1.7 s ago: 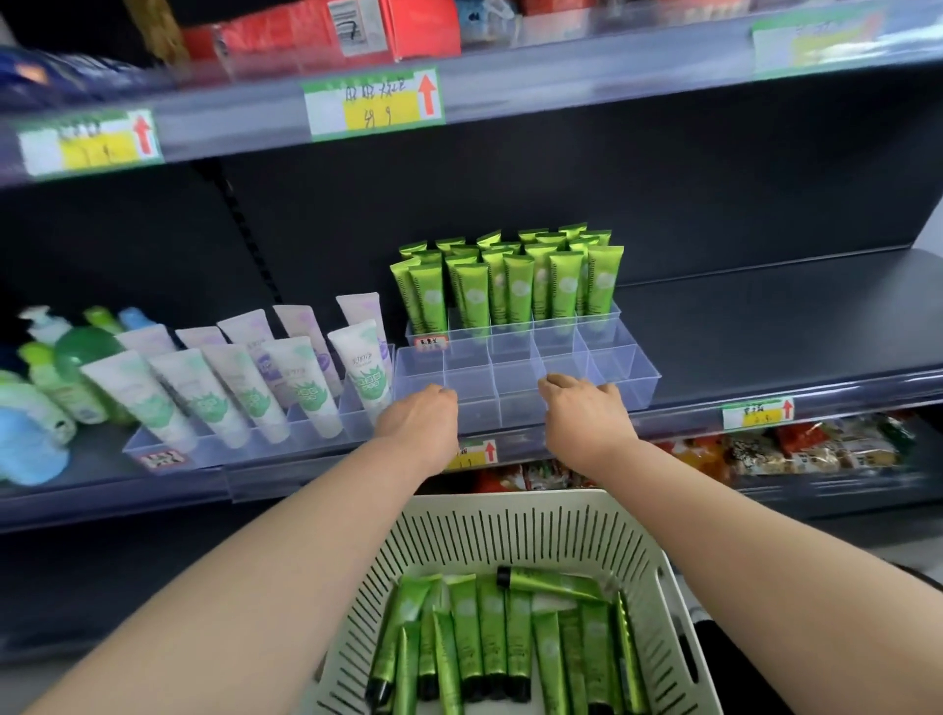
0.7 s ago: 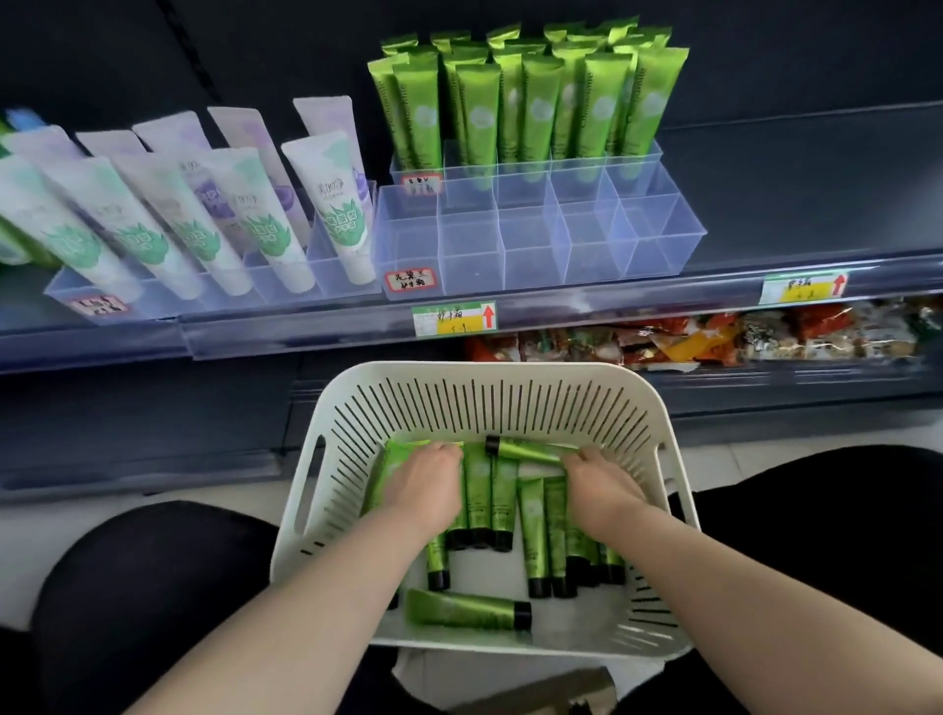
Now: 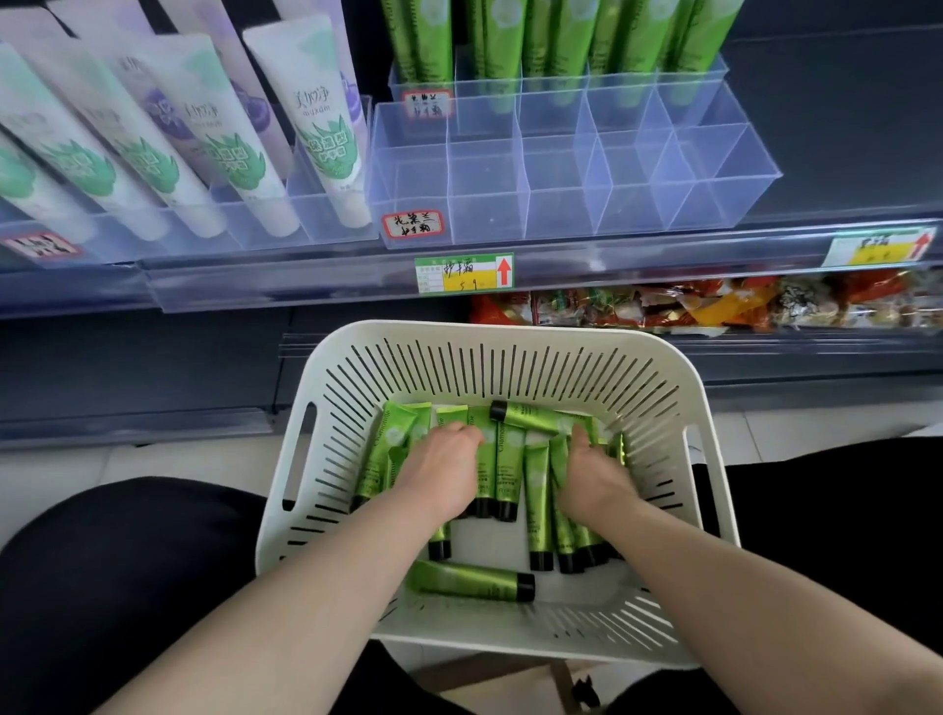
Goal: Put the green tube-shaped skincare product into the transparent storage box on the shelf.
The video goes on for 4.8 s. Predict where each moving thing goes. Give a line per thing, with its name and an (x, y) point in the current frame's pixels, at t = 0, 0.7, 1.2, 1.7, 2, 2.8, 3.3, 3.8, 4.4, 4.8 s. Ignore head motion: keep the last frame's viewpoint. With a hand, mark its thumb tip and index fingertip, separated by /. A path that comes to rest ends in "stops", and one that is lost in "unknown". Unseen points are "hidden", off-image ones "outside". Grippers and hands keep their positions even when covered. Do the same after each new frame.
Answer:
green tube with black cap: (538, 506) (538, 506) (536, 511) (526, 481) (543, 417) outside (718, 16) (700, 49) (695, 56) (695, 56)
green tube with black cap: (594, 523) (615, 444) (620, 429) (594, 458) (617, 428) outside outside outside (748, 51) (743, 74)
left hand: (463, 456)/(486, 425) (506, 464)/(550, 425) (522, 471)/(550, 432) (525, 438)/(523, 432) (535, 355)/(537, 358) outside outside outside outside (649, 0)/outside
right hand: (578, 490)/(583, 419) (608, 425)/(597, 402) (618, 420)/(600, 395) (618, 432)/(577, 404) (618, 374)/(591, 344) outside outside outside outside outside

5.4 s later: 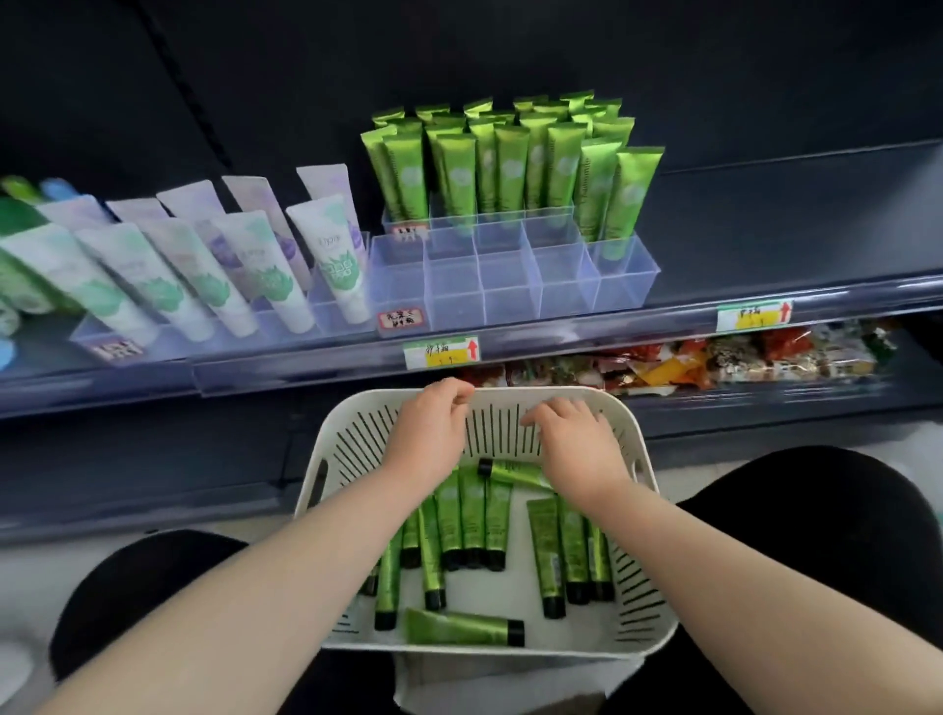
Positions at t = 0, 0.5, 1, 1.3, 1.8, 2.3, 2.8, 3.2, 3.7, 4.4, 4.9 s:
green tube with black cap: (430, 554) (430, 554) (430, 554) (430, 554) (430, 554) (428, 559) (445, 497) (517, 325) (557, 166) (542, 203) (540, 200)
green tube with black cap: (547, 556) (547, 556) (545, 588) (545, 576) (522, 523) (507, 510) (520, 482) (581, 339) (625, 199) (605, 189) (573, 182)
left hand: (463, 403)/(471, 386) (430, 489)/(438, 472) (420, 479)/(430, 463) (405, 493)/(419, 471) (422, 507)/(428, 494) (412, 519)/(420, 496) (451, 453)/(457, 446) (492, 272)/(504, 265) (529, 118)/(537, 101) (531, 146)/(545, 139) (516, 166)/(530, 154)
right hand: (552, 438)/(524, 409) (562, 519)/(538, 486) (521, 551)/(512, 515) (535, 530)/(522, 506) (515, 485)/(499, 485) (509, 481)/(489, 477) (523, 442)/(507, 435) (600, 285)/(578, 276) (663, 126)/(638, 125) (642, 113)/(620, 110) (595, 111)/(577, 107)

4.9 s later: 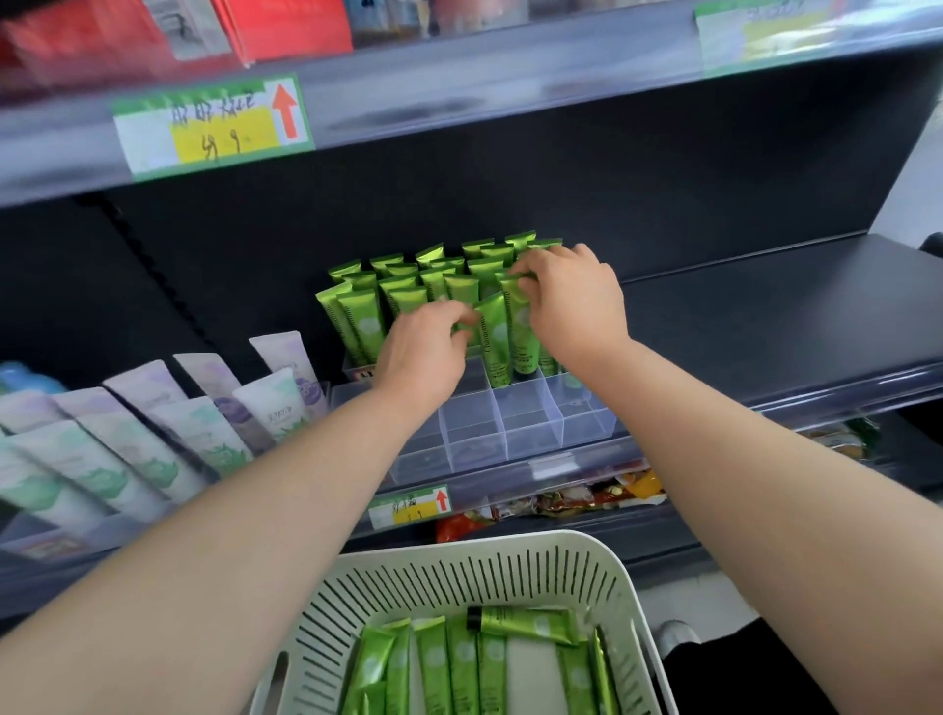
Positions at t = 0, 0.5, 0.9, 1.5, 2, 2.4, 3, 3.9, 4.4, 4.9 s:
green tube with black cap: (522, 327) (519, 354) stops
green tube with black cap: (433, 666) (433, 666) (433, 666) (433, 666) (433, 666) (433, 666) outside (457, 639) (419, 464) (442, 331)
green tube with black cap: (492, 674) (492, 674) (492, 674) (492, 674) (505, 707) (513, 703) (529, 694) (513, 624) (536, 484) (536, 377)
left hand: (462, 323)/(476, 309) (453, 339)/(464, 325) (450, 387)/(465, 371) (411, 660)/(424, 632) (416, 681)/(430, 649) (420, 677)/(428, 646) (413, 686)/(424, 643) (459, 613)/(450, 620) (397, 432)/(398, 408) (424, 291)/(423, 272)
right hand: (530, 273)/(514, 267) (531, 311)/(509, 295) (523, 365)/(502, 346) (525, 659)/(492, 634) outside/(492, 703) outside/(511, 660) (507, 657)/(503, 617) (503, 598)/(497, 575) (537, 462)/(526, 429) (547, 338)/(531, 313)

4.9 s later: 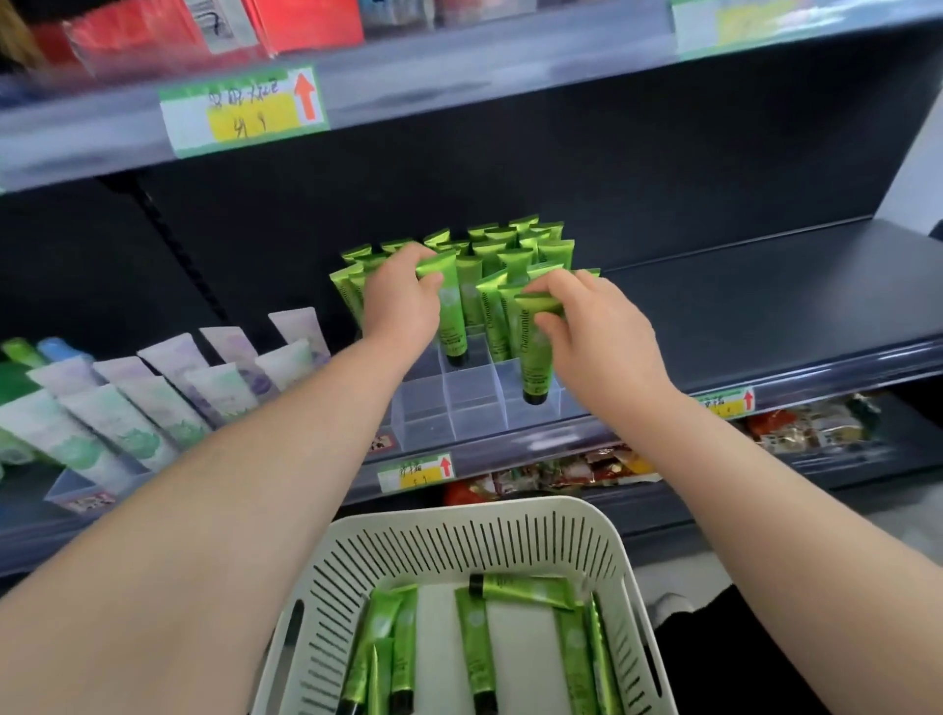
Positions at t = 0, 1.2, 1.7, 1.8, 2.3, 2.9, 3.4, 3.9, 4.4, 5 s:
green tube with black cap: (448, 307) (446, 330) stops
green tube with black cap: (535, 348) (462, 318) (472, 333) stops
green tube with black cap: (476, 649) (476, 649) (476, 649) (476, 649) (476, 649) (476, 649) (476, 649) (482, 660) (460, 632) (400, 392)
green tube with black cap: (575, 660) (575, 660) (575, 660) (575, 660) (575, 660) (575, 660) (535, 699) (530, 621) (520, 594) (488, 411)
left hand: (431, 268)/(430, 250) (399, 337)/(417, 322) (407, 347)/(423, 334) (407, 348)/(424, 334) (425, 469)/(444, 456) (439, 601)/(451, 589) (443, 635)/(455, 624) (485, 621)/(458, 590) (470, 605)/(462, 593) (397, 355)/(381, 341)
right hand: (542, 307)/(529, 285) (459, 279)/(448, 258) (483, 300)/(455, 277) (477, 297)/(448, 273) (509, 463)/(483, 440) (563, 659)/(569, 664) (539, 689)/(526, 649) (536, 593)/(521, 568) (527, 573)/(511, 553) (490, 364)/(479, 331)

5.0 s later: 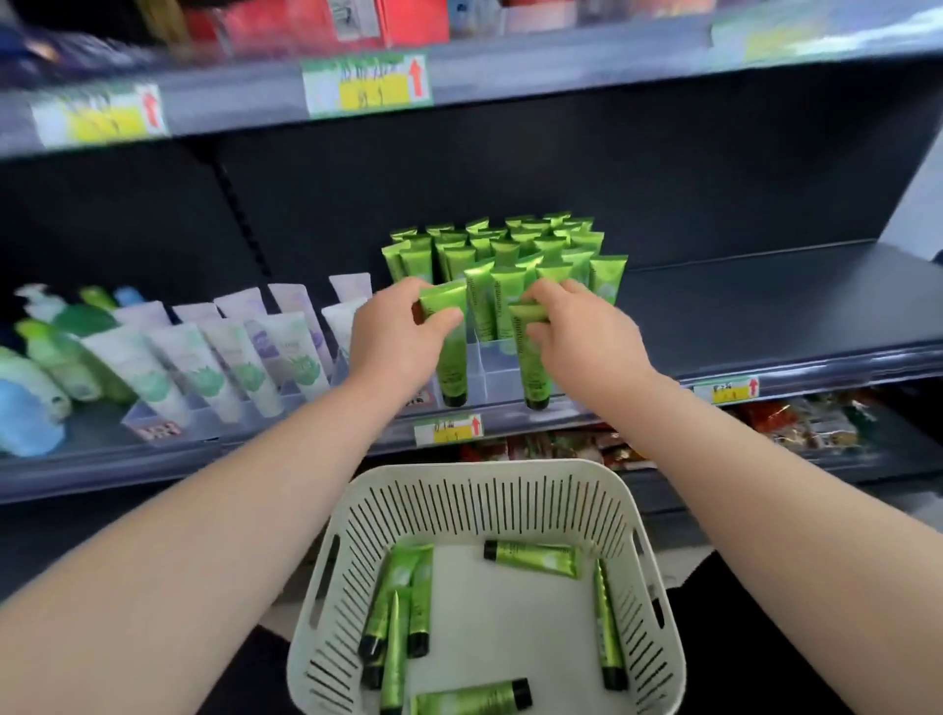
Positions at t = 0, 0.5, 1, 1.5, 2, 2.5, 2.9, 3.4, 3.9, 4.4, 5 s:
green tube with black cap: (449, 343) (444, 293) (442, 313) stops
green tube with black cap: (532, 355) (518, 302) (510, 308) (461, 285) (459, 313) (462, 322) stops
green tube with black cap: (607, 624) (607, 624) (607, 624) (607, 624) (607, 624) (607, 624) (607, 624) (607, 624) (578, 622) (564, 638) (571, 612)
left hand: (456, 305)/(441, 294) (429, 256)/(432, 238) (425, 280)/(435, 261) (404, 292)/(428, 278) (403, 317)/(428, 304) (424, 333)/(447, 324) (462, 427)/(487, 420) (483, 526)/(502, 518) (470, 548)/(490, 541) (470, 560)/(491, 549) (491, 566)/(505, 550)
right hand: (536, 316)/(527, 290) (528, 259)/(512, 235) (521, 275)/(503, 255) (471, 246)/(459, 225) (462, 276)/(451, 259) (492, 296)/(471, 278) (544, 436)/(523, 418) (567, 550)/(548, 522) (573, 603)/(569, 574) (566, 631)/(571, 589) (566, 581)/(570, 554)

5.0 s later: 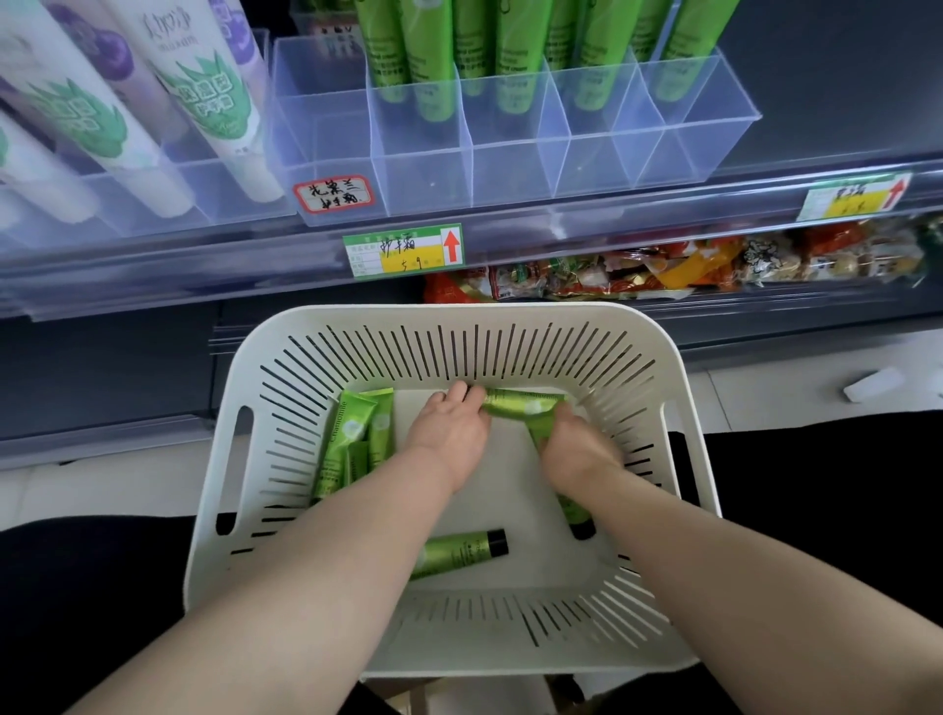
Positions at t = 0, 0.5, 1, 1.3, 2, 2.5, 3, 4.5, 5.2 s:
green tube with black cap: (516, 402) (513, 404) (488, 436) (473, 421) (413, 234) outside (306, 22) outside outside
green tube with black cap: (561, 475) (562, 458) (557, 456) (540, 440) (557, 248) outside outside (320, 7) outside
left hand: (466, 421)/(482, 399) (477, 418)/(503, 389) (439, 449)/(456, 419) (453, 449)/(459, 422) (425, 193)/(393, 135) outside outside outside (348, 416)/(373, 393)
right hand: (556, 437)/(561, 403) (570, 424)/(569, 385) (564, 424)/(558, 389) (548, 415)/(530, 383) (581, 169)/(550, 100) outside outside outside (453, 453)/(430, 438)

